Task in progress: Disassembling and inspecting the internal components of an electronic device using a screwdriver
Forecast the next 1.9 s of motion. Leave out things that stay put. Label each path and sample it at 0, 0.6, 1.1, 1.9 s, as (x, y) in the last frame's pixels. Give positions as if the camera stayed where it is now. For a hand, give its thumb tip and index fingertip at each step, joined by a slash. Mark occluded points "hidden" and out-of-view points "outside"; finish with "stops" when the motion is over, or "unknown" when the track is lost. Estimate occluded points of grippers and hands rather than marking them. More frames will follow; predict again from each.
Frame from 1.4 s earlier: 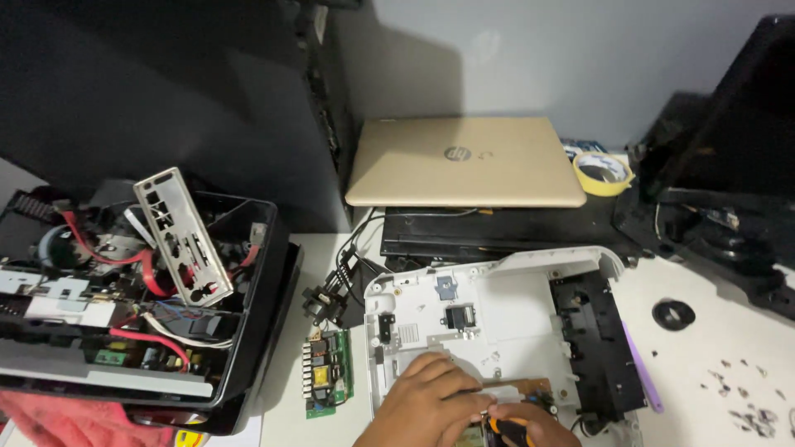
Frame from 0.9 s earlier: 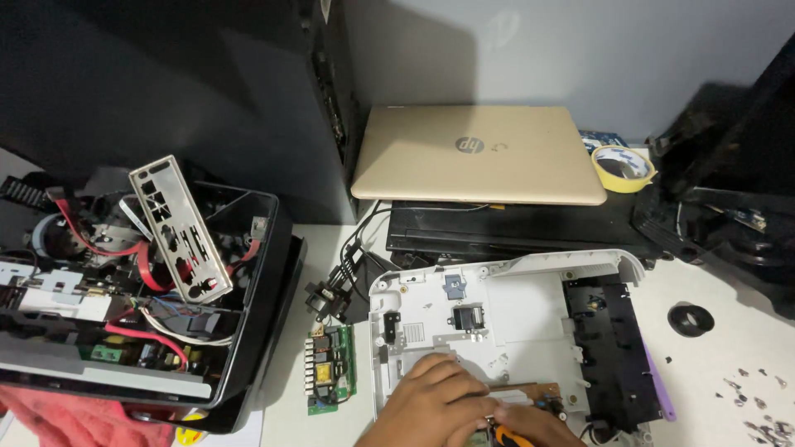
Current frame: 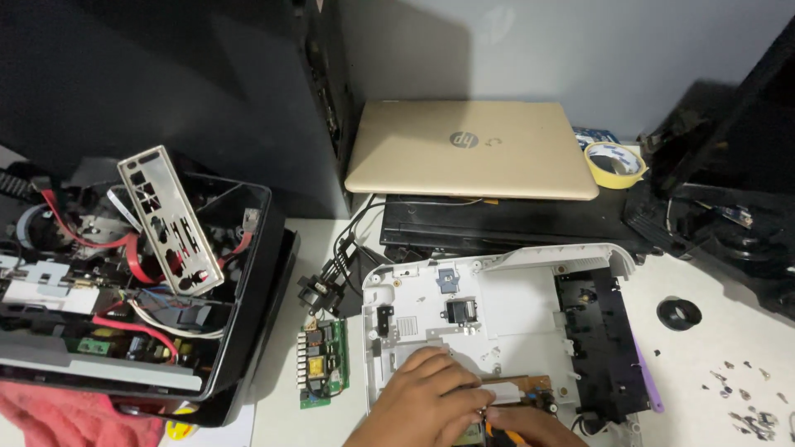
right hand: (513, 419)/(490, 412) outside/(531, 420) (501, 433)/(502, 409) (497, 441)/(531, 401)

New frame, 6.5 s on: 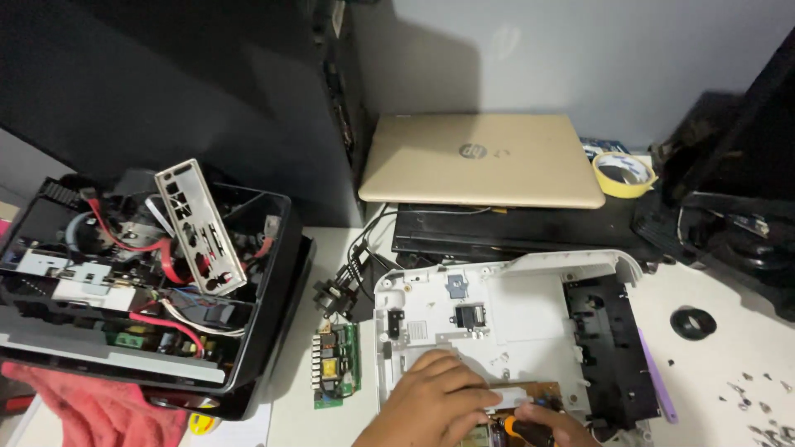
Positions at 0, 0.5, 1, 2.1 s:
orange and black screwdriver: (527, 431) (525, 438) (526, 441) outside
right hand: (533, 412)/(530, 392) (552, 445)/(520, 416) outside/(527, 420) outside/(501, 426)

